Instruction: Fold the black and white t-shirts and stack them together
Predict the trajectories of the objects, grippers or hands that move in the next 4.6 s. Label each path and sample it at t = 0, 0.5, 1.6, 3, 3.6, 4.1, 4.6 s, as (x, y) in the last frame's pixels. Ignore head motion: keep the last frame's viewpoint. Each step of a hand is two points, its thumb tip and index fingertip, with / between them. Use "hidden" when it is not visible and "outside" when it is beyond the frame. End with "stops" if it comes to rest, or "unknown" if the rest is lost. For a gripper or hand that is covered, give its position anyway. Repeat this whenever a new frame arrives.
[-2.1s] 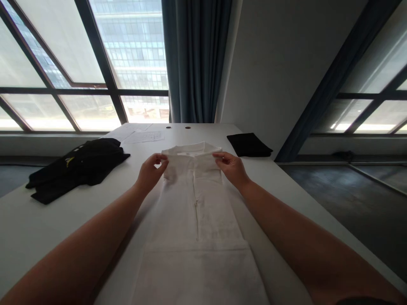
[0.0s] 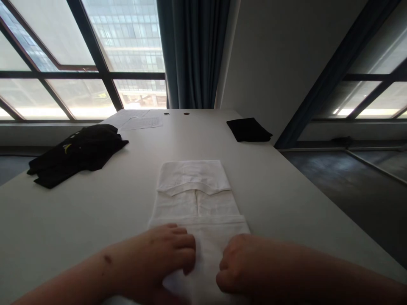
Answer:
white t-shirt: (198, 225) (198, 204) (205, 231) (198, 218) (200, 222) (200, 249) (195, 241)
left hand: (183, 294)/(184, 270) (175, 254)/(194, 243) (143, 212)/(149, 220) (186, 204)/(184, 185) (178, 202)/(180, 191) (197, 212)/(195, 202) (185, 200)/(181, 206)
right hand: (237, 295)/(239, 287) (245, 247)/(227, 244) (279, 221)/(275, 229) (207, 206)/(207, 185) (221, 192)/(218, 184) (217, 204)/(213, 201) (217, 196)/(211, 180)

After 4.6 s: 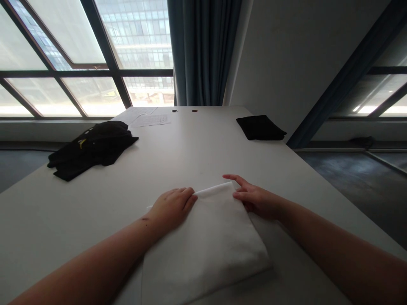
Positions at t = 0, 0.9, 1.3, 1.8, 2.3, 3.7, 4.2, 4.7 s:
white t-shirt: (207, 237) (227, 221) (234, 218) (237, 222) (249, 213) (262, 121) stops
left hand: (196, 196)/(191, 203) (222, 187)/(218, 165) (223, 183)/(222, 173) (217, 182)/(218, 181) (210, 180)/(212, 181) (208, 174)/(203, 176) stops
right hand: (230, 194)/(222, 177) (247, 193)/(237, 190) (254, 197)/(240, 190) (257, 193)/(241, 185) (275, 187)/(250, 178) (259, 127)/(267, 119) (267, 129)/(275, 122) (248, 134)/(253, 129)

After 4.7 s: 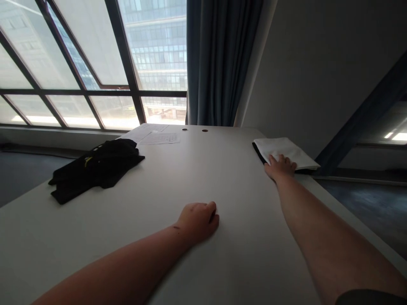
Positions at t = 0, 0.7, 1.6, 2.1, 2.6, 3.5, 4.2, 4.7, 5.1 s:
black t-shirt with yellow and white print: (103, 162) (102, 160) (144, 159) (218, 214) (221, 211) (243, 215) (228, 251) (226, 238) (228, 237)
left hand: (216, 215)/(214, 216) (119, 163)/(115, 155) (170, 177)/(173, 162) (186, 238)/(194, 211) (186, 240)/(195, 209) (177, 233)/(186, 213) (160, 209)/(165, 204) (174, 249)/(187, 212) (177, 235)/(180, 228)
right hand: (266, 163)/(272, 157) (251, 192)/(249, 182) (247, 249)/(235, 235) (249, 257)/(233, 231) (246, 254)/(238, 229) (248, 270)/(239, 245) (303, 219)/(286, 217) (267, 239)/(262, 212) (279, 234)/(268, 216)

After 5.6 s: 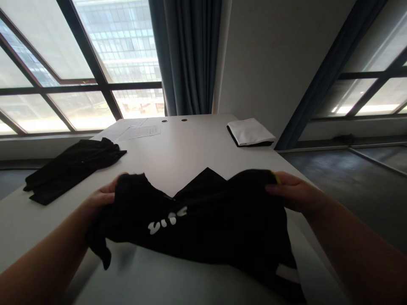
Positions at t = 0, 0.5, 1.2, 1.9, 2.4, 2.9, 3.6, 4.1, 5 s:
black t-shirt with yellow and white print: (200, 222) (206, 193) (195, 188) (196, 183) (194, 193) (195, 205) (204, 222) (198, 232) (195, 234)
left hand: (126, 188)/(134, 172) (162, 206)/(167, 197) (153, 182)/(153, 183) (167, 187)/(167, 188) (141, 181)/(139, 184) (159, 209)/(159, 211) (160, 203)/(163, 205) (150, 226)/(141, 231) (138, 181)/(137, 180)
right hand: (256, 186)/(251, 190) (241, 177)/(238, 166) (235, 198)/(220, 189) (228, 196)/(228, 198) (247, 176)/(248, 178) (240, 236)/(220, 214) (238, 216)/(227, 213) (230, 194)/(223, 182) (263, 171)/(265, 174)

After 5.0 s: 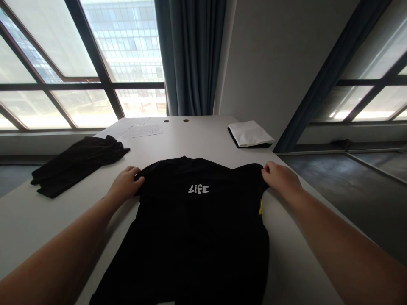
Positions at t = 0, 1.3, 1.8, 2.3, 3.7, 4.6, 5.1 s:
black t-shirt with yellow and white print: (197, 229) (190, 225) (189, 230) (191, 224) (193, 206) stops
left hand: (143, 177)/(142, 176) (125, 168)/(127, 165) (124, 177)/(127, 175) (161, 169)/(159, 174) (176, 161)/(176, 153) (141, 166)/(138, 163) (136, 160)/(132, 157)
right hand: (262, 171)/(264, 174) (247, 182)/(246, 181) (252, 183)/(249, 179) (221, 170)/(221, 167) (209, 159)/(207, 153) (241, 160)/(242, 160) (248, 156)/(246, 148)

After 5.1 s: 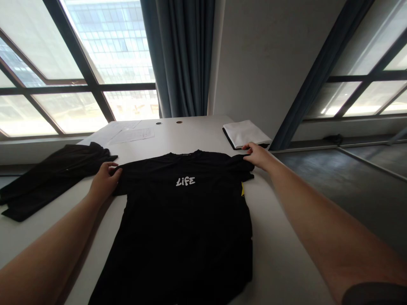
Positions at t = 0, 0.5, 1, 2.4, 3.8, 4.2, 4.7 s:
black t-shirt with yellow and white print: (184, 219) (182, 221) (181, 229) (188, 212) (183, 257) (184, 253) (186, 240)
left hand: (121, 169)/(116, 166) (122, 169)/(124, 166) outside (151, 190)/(152, 179) outside outside/(165, 299) (154, 267)/(165, 240)
right hand: (244, 159)/(242, 151) (226, 162)/(224, 162) (253, 296)/(232, 292) (227, 176)/(226, 167) outside outside/(223, 271) (231, 241)/(222, 210)

